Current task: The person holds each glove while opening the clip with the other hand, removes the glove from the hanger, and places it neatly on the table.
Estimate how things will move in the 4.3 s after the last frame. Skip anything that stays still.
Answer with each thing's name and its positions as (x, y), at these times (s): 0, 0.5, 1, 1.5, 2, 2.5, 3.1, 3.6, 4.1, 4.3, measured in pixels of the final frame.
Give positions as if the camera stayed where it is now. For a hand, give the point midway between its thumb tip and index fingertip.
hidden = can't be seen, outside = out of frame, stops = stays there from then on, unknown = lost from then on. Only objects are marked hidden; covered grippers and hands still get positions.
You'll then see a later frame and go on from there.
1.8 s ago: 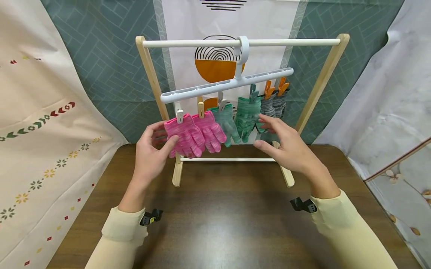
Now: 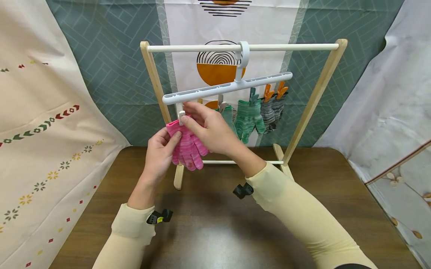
pink knit glove: (187, 146) (187, 146) (186, 147) (186, 149) (179, 150) (172, 151) (163, 154) (154, 156) (142, 160) (139, 162)
white clip: (182, 117) (180, 116) (181, 118) (181, 119) (180, 116) (170, 102) stops
left hand: (179, 130) (180, 130) (178, 133) (178, 137) (171, 139) (161, 140) (152, 143) (143, 144) (132, 146) (129, 148)
right hand: (180, 111) (176, 110) (177, 109) (178, 110) (178, 110) (179, 112) (187, 119) (195, 127) (206, 134) (211, 137)

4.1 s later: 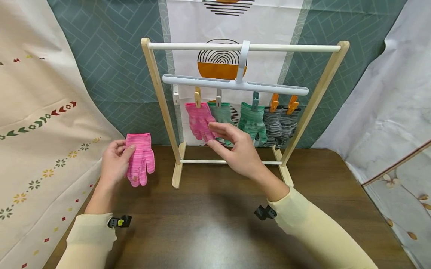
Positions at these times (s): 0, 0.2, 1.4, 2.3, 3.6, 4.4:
pink knit glove: (140, 158) (137, 160) (137, 172) (139, 175) (133, 180) (133, 180)
left hand: (130, 144) (128, 146) (130, 160) (132, 159) (168, 141) (187, 118)
right hand: (207, 134) (211, 136) (224, 147) (229, 145) (230, 132) (228, 128)

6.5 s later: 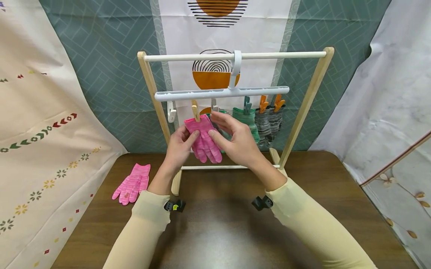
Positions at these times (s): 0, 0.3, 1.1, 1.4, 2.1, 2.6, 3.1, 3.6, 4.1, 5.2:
pink knit glove: (203, 138) (205, 145) (209, 150) (209, 151) (207, 153) (207, 155) (201, 158) (187, 159) (173, 159) (154, 164)
pale yellow clip: (196, 113) (196, 113) (200, 120) (200, 121) (199, 122) (200, 123) (201, 123) (200, 123) (201, 122) (196, 118)
left hand: (197, 128) (199, 133) (202, 139) (201, 139) (200, 141) (200, 145) (194, 148) (180, 151) (166, 150) (148, 152)
right hand: (208, 122) (203, 118) (197, 112) stops

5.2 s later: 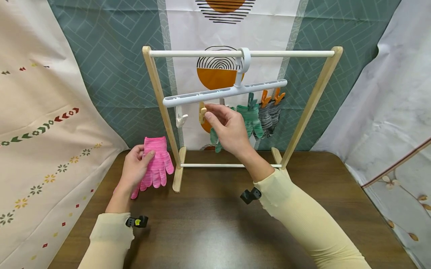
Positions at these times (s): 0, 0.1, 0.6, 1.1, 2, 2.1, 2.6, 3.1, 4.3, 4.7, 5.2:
pink knit glove: (157, 161) (157, 162) (157, 166) (160, 167) (163, 170) (163, 170) (164, 172) (164, 172) (157, 172) stops
pale yellow clip: (203, 115) (199, 96) stops
left hand: (150, 149) (150, 150) (151, 153) (155, 155) (157, 160) (157, 161) (157, 163) (157, 163) (180, 152) (189, 141) (199, 127)
right hand: (203, 110) (203, 110) (204, 112) (209, 118) (224, 130) (225, 132) (233, 137) (240, 137) (246, 136) (246, 134) (243, 131)

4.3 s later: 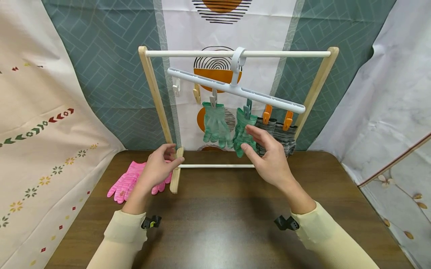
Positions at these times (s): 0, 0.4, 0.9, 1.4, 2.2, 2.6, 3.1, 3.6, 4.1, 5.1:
light green knit glove: (216, 123) (216, 123) (216, 123) (216, 123) (218, 129) (217, 130) (220, 135) (222, 140) (223, 142) (220, 146)
gray clip: (213, 100) (213, 100) (213, 100) (213, 100) (213, 100) (213, 100) (219, 108) (220, 111) stops
left hand: (177, 152) (186, 141) (196, 127) (203, 117) (209, 118) (210, 121) (213, 126) (215, 130) (214, 131) (213, 135)
right hand: (243, 136) (243, 134) (241, 131) (235, 125) (229, 117) (226, 113) (219, 105) stops

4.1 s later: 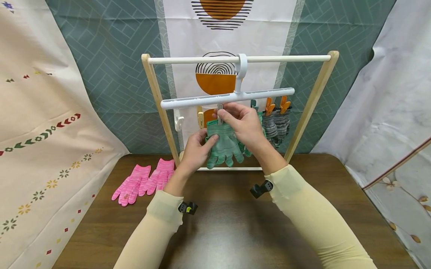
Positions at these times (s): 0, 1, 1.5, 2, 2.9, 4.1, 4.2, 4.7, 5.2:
light green knit glove: (224, 143) (221, 147) (219, 150) (219, 153) (202, 165) (165, 181) (162, 182) (145, 189) (129, 204)
left hand: (216, 134) (214, 138) (212, 142) (211, 146) (196, 158) (158, 170) (155, 171) (140, 176) (127, 189)
right hand: (216, 109) (217, 108) (216, 108) (217, 108) (215, 109) (216, 107) (216, 107) (220, 112) (225, 120)

